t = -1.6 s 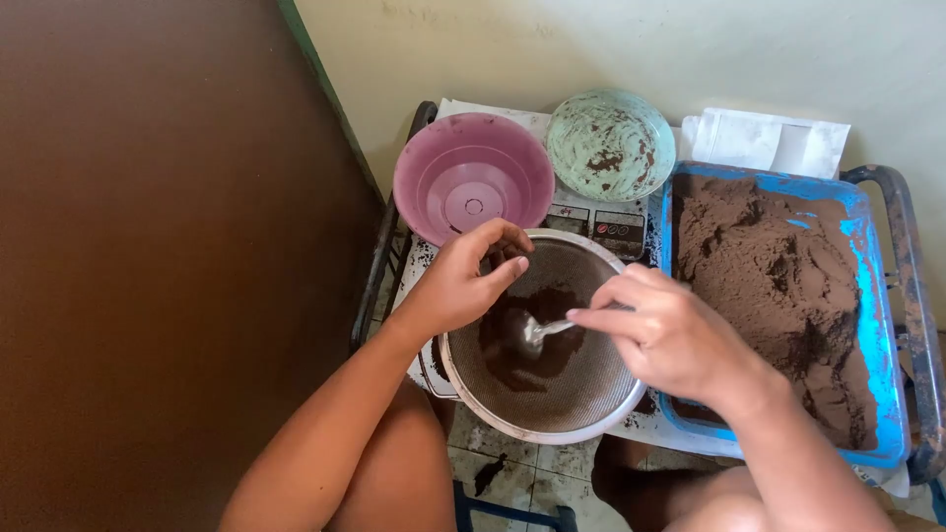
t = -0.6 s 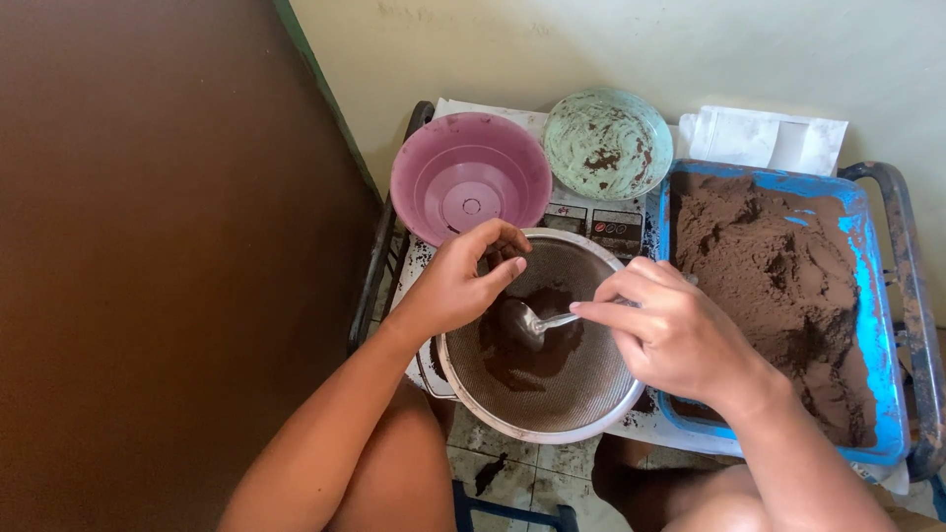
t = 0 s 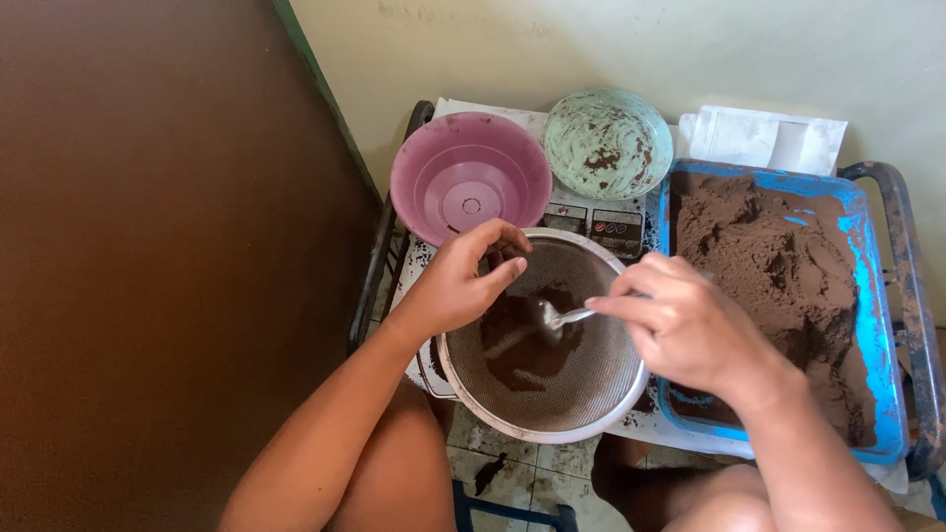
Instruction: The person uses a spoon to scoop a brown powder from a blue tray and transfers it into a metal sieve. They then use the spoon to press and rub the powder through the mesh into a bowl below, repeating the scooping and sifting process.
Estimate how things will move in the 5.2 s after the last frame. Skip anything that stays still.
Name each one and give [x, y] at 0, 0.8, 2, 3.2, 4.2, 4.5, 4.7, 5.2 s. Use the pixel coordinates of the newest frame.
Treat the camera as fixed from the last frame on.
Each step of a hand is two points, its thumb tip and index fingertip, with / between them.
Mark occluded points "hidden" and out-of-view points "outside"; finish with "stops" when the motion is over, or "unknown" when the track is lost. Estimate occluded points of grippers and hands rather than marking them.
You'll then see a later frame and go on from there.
metal spoon: [568, 316] [600, 297] [610, 283] [587, 302] [543, 346] [529, 359] [544, 328] [537, 370]
right hand: [630, 301]/[591, 306] [660, 290]/[628, 290] [695, 274]/[645, 276] [656, 294]/[615, 292] [591, 335]/[586, 348] [579, 348]/[555, 344] [623, 324]/[580, 316] [590, 350]/[564, 354]

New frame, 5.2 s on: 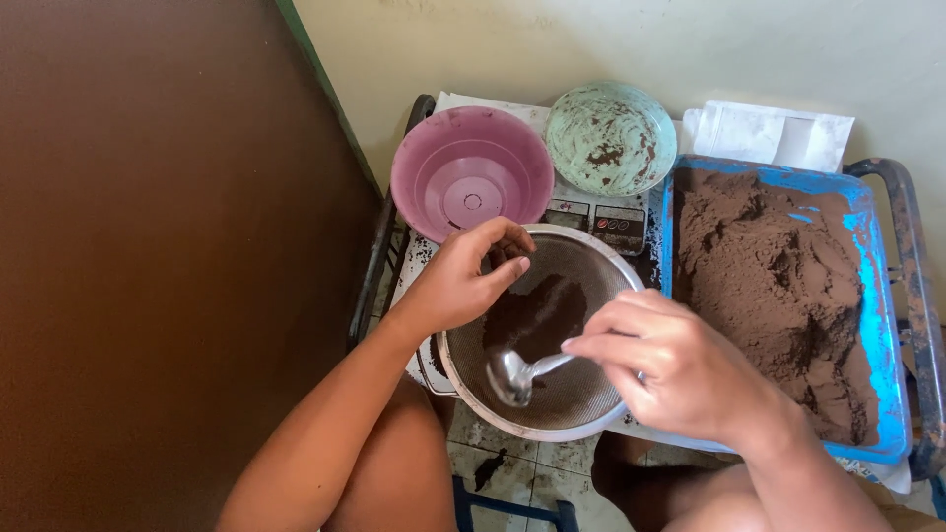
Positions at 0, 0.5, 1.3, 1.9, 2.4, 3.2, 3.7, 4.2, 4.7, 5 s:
metal spoon: [538, 366] [594, 284] [538, 348] [597, 290] [554, 332] [611, 283] [532, 359] [594, 297] [552, 331] [530, 369]
right hand: [592, 347]/[566, 351] [661, 274]/[628, 273] [600, 324]/[575, 334] [664, 279]/[631, 281] [614, 317]/[583, 320] [689, 286]/[647, 284] [590, 345]/[564, 349] [651, 289]/[623, 288] [611, 323]/[583, 324] [593, 354]/[564, 358]

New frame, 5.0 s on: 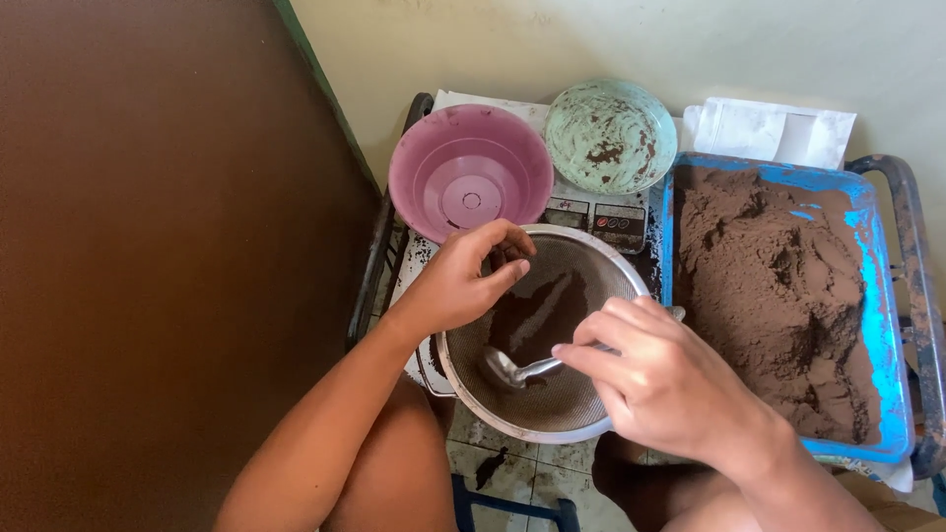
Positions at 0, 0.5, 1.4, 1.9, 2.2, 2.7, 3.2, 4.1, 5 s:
metal spoon: [529, 369] [611, 282] [579, 311] [555, 339] [540, 366] [597, 294] [537, 374] [578, 315] [597, 287]
right hand: [592, 354]/[563, 358] [688, 283]/[650, 281] [645, 307]/[612, 303] [612, 327]/[586, 327] [600, 345]/[575, 352] [650, 292]/[627, 295] [598, 351]/[572, 361] [639, 306]/[608, 307] [672, 286]/[635, 287]

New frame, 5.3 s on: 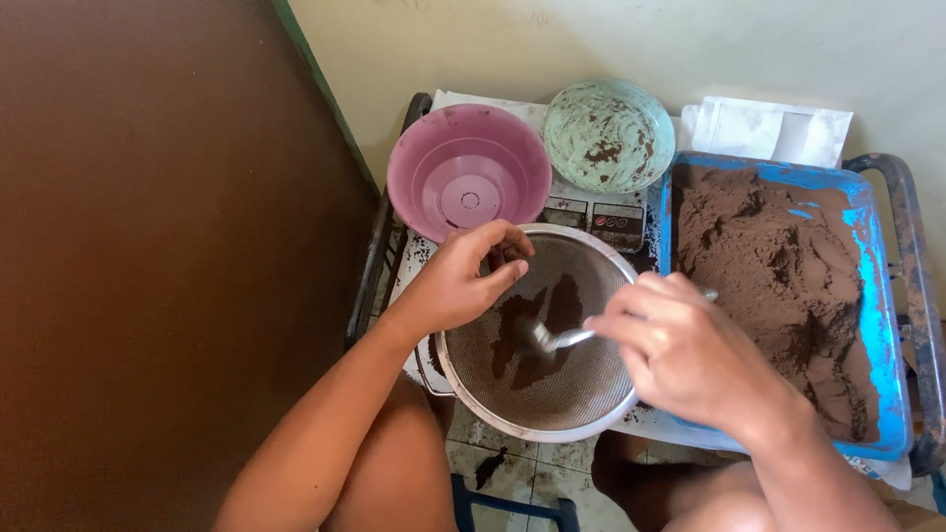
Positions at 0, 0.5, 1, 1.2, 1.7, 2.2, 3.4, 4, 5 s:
metal spoon: [560, 340] [573, 316] [553, 327] [530, 352] [580, 289] [525, 341] [604, 302] [574, 301] [568, 301]
left hand: [526, 262]/[531, 256] [525, 262]/[532, 256] [524, 262]/[531, 257] [525, 261]/[532, 256] [523, 263]/[532, 258] [525, 262]/[531, 257] [512, 229]/[515, 243] [515, 240]/[520, 248] [516, 243]/[520, 251]
right hand: [623, 328]/[588, 326] [638, 305]/[603, 307] [613, 317]/[583, 317] [591, 330]/[563, 337] [645, 275]/[611, 282] [582, 315]/[555, 327] [676, 304]/[638, 301] [641, 300]/[608, 292] [634, 298]/[598, 294]

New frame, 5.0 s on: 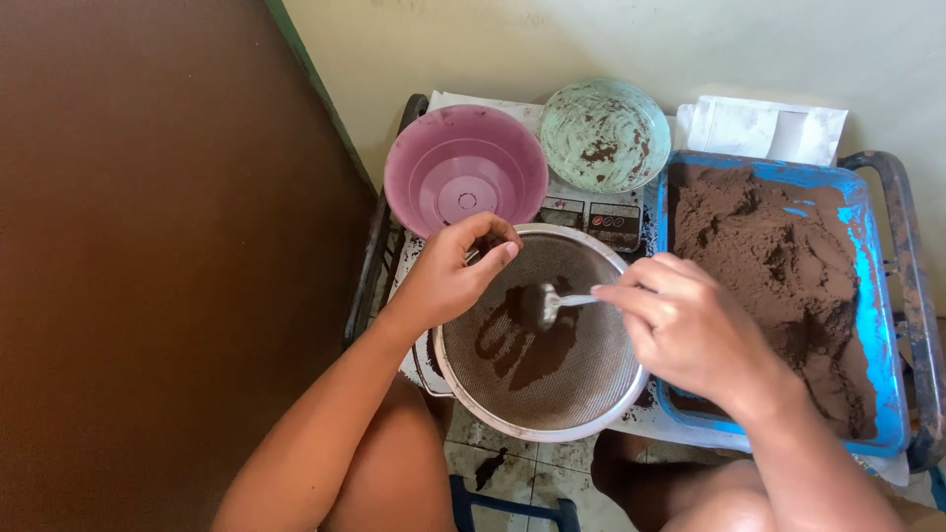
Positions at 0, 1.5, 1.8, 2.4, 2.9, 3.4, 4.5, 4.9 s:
metal spoon: [565, 300] [584, 295] [575, 293] [576, 318] [566, 266] [561, 256] [578, 289] [587, 271]
left hand: [512, 243]/[517, 251] [513, 246]/[519, 249] [514, 246]/[519, 248] [511, 246]/[518, 250] [513, 246]/[517, 251] [514, 240]/[516, 251] [538, 269]/[536, 289] [536, 257]/[528, 271]
right hand: [631, 296]/[595, 293] [652, 291]/[621, 289] [641, 304]/[615, 285] [656, 312]/[618, 314] [645, 297]/[614, 276] [635, 288]/[614, 275] [644, 306]/[604, 294] [675, 270]/[677, 262]

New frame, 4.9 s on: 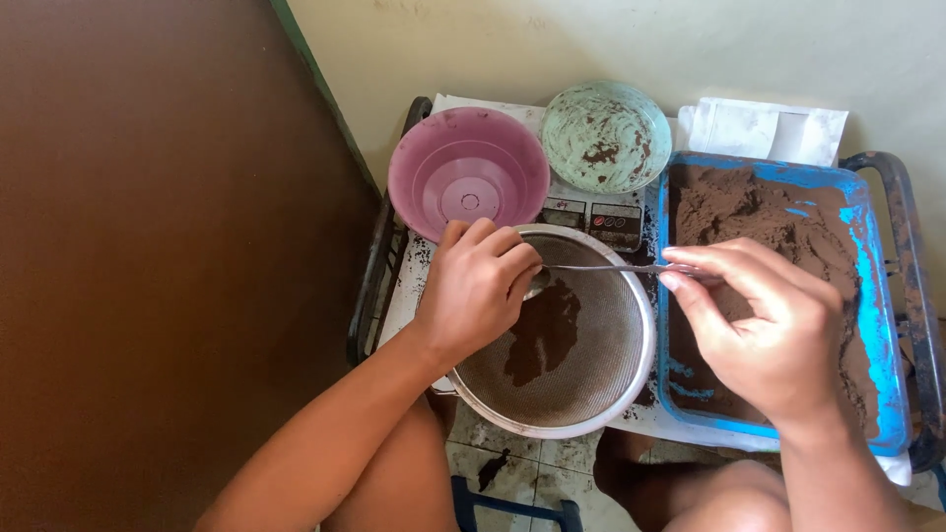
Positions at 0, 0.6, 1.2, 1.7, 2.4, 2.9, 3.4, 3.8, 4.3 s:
metal spoon: [584, 269] [579, 267] [560, 312] [552, 324] [550, 322] [545, 318] [558, 295] [580, 272] [571, 335]
left hand: [535, 256]/[527, 270] [538, 261]/[523, 266] [523, 257]/[519, 255] [525, 259]/[520, 254] [524, 261]/[521, 256] [524, 259]/[520, 255] [523, 259]/[519, 254] [508, 261]/[497, 245] [511, 262]/[500, 247]
right hand: [670, 268]/[672, 259] [619, 288]/[617, 286] [593, 315]/[595, 317] [585, 327]/[575, 325] [585, 317]/[573, 323] [592, 316]/[577, 319] [608, 299]/[592, 300] [615, 297]/[610, 288] [594, 331]/[597, 345]

